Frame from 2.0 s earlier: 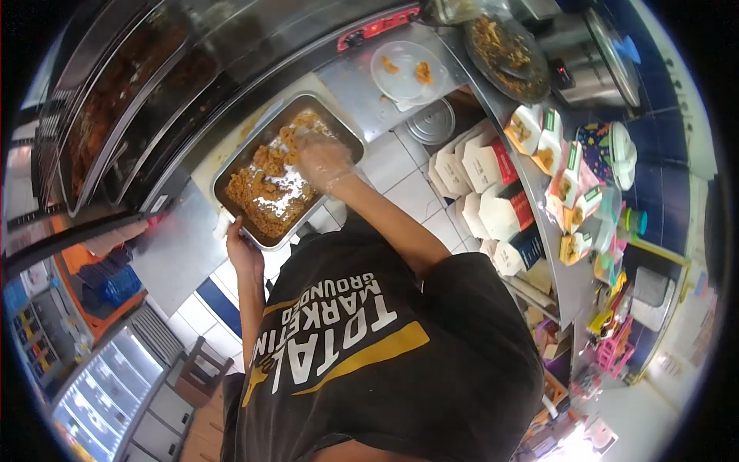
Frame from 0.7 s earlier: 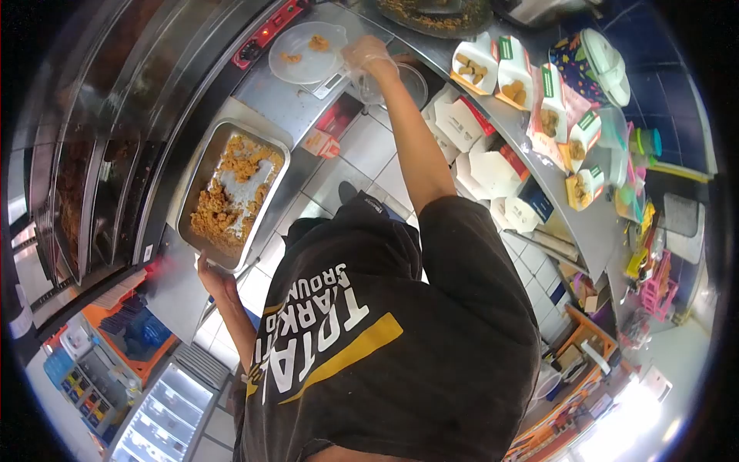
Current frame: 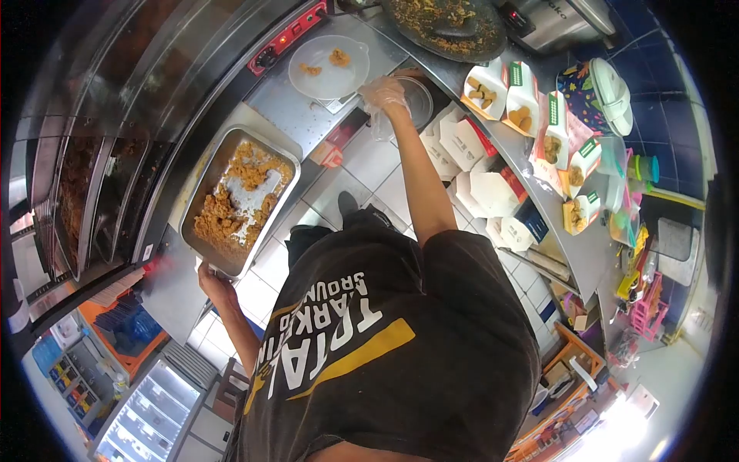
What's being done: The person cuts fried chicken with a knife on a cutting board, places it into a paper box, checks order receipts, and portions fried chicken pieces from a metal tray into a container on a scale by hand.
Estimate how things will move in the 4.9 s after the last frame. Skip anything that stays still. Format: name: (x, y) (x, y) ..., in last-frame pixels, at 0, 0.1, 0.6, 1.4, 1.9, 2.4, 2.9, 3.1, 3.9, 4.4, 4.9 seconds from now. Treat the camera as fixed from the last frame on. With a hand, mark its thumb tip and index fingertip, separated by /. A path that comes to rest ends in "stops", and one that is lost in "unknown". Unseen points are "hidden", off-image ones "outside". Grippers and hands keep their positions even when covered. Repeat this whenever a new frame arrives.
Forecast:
pair of fried chicken pieces: (329, 61) (329, 61) (329, 61) (329, 61) (329, 61) (329, 61) (313, 61) (239, 142) (248, 144) stops
right hand: (359, 88)/(374, 89) (359, 87)/(374, 88) (361, 90)/(363, 95) (355, 88)/(363, 94) (332, 109)/(358, 112) (347, 81)/(361, 73) (297, 64)/(304, 61) (233, 149)/(234, 140) (252, 185)/(243, 174) (241, 181)/(241, 166) (233, 179)/(258, 171)

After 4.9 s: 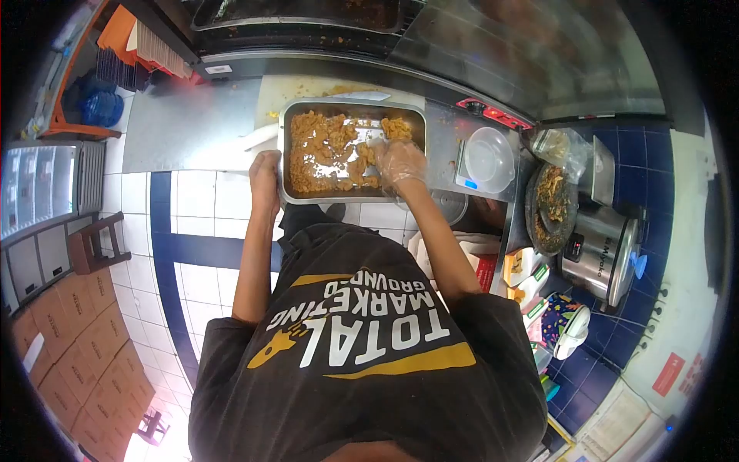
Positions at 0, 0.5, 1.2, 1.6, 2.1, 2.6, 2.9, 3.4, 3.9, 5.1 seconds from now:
right hand: (379, 139)/(390, 155) (379, 137)/(390, 151) (330, 145)/(332, 126) (382, 149)/(392, 136) (395, 148)/(401, 133) (332, 139)/(326, 122) (319, 129)/(319, 123) (486, 155)/(490, 157) (411, 160)/(410, 153) (426, 146)/(429, 131)

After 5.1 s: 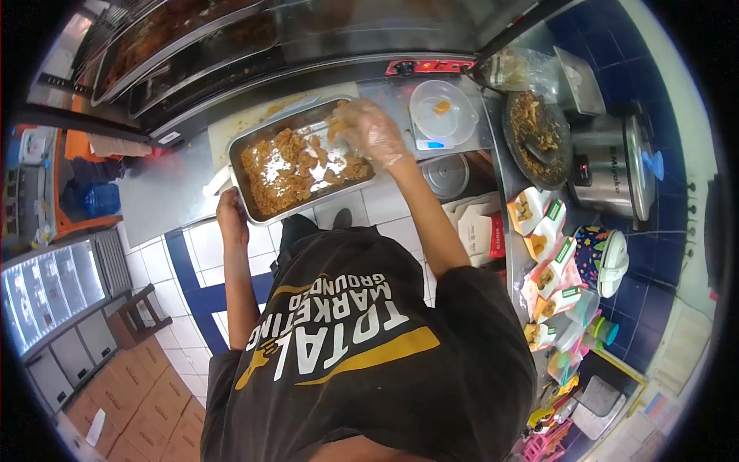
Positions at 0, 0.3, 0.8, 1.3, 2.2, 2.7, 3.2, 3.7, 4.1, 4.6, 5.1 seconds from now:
right hand: (351, 127)/(349, 112) (422, 114)/(426, 96) (305, 176)/(304, 167) (318, 164)/(323, 161) (342, 158)/(340, 149) (427, 114)/(431, 108) (337, 159)/(340, 149) (320, 168)/(325, 147) (309, 186)/(306, 182) (426, 113)/(432, 112) (291, 173)/(289, 169)

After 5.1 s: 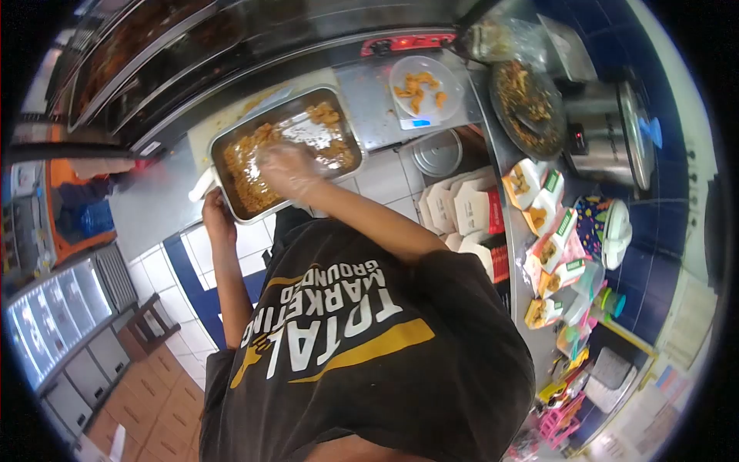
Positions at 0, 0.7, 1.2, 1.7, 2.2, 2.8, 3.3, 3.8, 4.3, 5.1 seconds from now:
metal tray with large fried chicken pieces: (288, 154) (286, 154) (285, 155) (155, 193) (43, 202) (52, 284) (45, 251) (44, 142) hidden hidden
metal tray with small fried chicken bits: hidden hidden hidden hidden hidden hidden (121, 134) (262, 143) (281, 139) (286, 148)
left hand: (217, 188)/(218, 188) (217, 189)/(220, 183) (231, 192)/(230, 180) (140, 281)/(134, 265) (65, 292)/(63, 278) (97, 369)/(90, 358) (77, 352)/(68, 327) (33, 174)/(37, 165) (100, 93)/(112, 77) (263, 195)/(262, 201)
right hand: (272, 168)/(270, 164) (395, 95)/(401, 90) (416, 145)/(419, 141) (288, 115)/(287, 103) unknown

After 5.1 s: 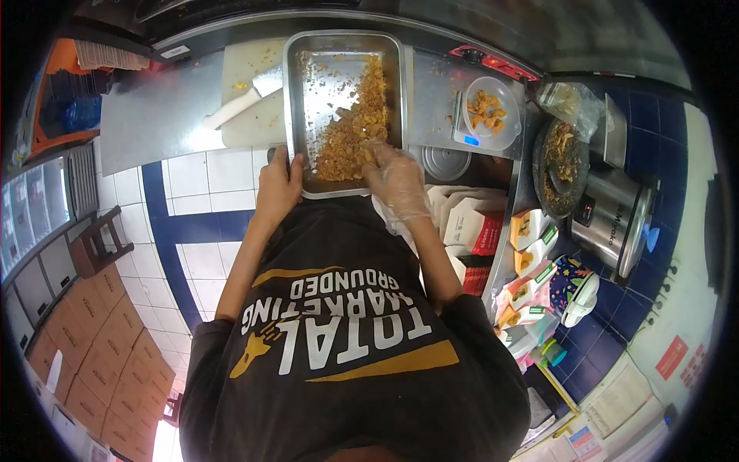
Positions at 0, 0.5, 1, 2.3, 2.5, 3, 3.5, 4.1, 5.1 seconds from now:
right hand: (371, 168)/(378, 157) (374, 164)/(383, 152) (495, 118)/(505, 116) (379, 137)/(375, 129) (388, 137)/(384, 127) (375, 164)/(375, 161) (467, 126)/(468, 116) (378, 131)/(378, 123) (454, 104)/(456, 96)

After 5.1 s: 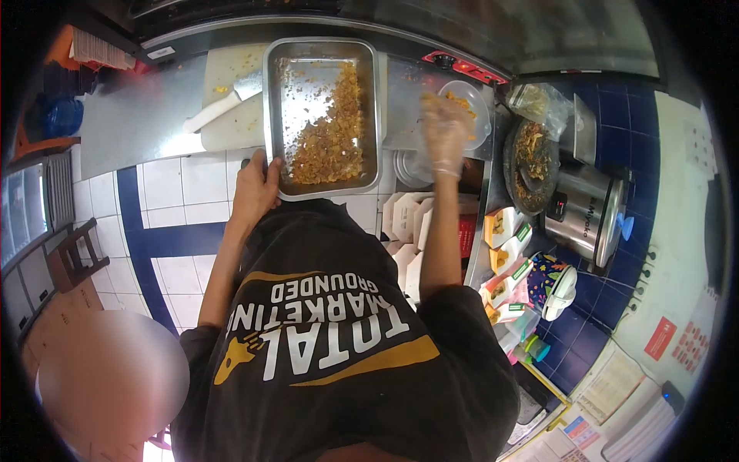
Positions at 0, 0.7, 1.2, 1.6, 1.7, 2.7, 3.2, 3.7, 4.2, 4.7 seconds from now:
right hand: (426, 105)/(429, 97) (357, 138)/(356, 139) (444, 118)/(445, 116) (348, 152)/(348, 144) (348, 151)/(349, 145) (443, 94)/(449, 86) (345, 87)/(347, 81) (412, 84)/(416, 79) (337, 126)/(336, 120) (342, 136)/(339, 128)

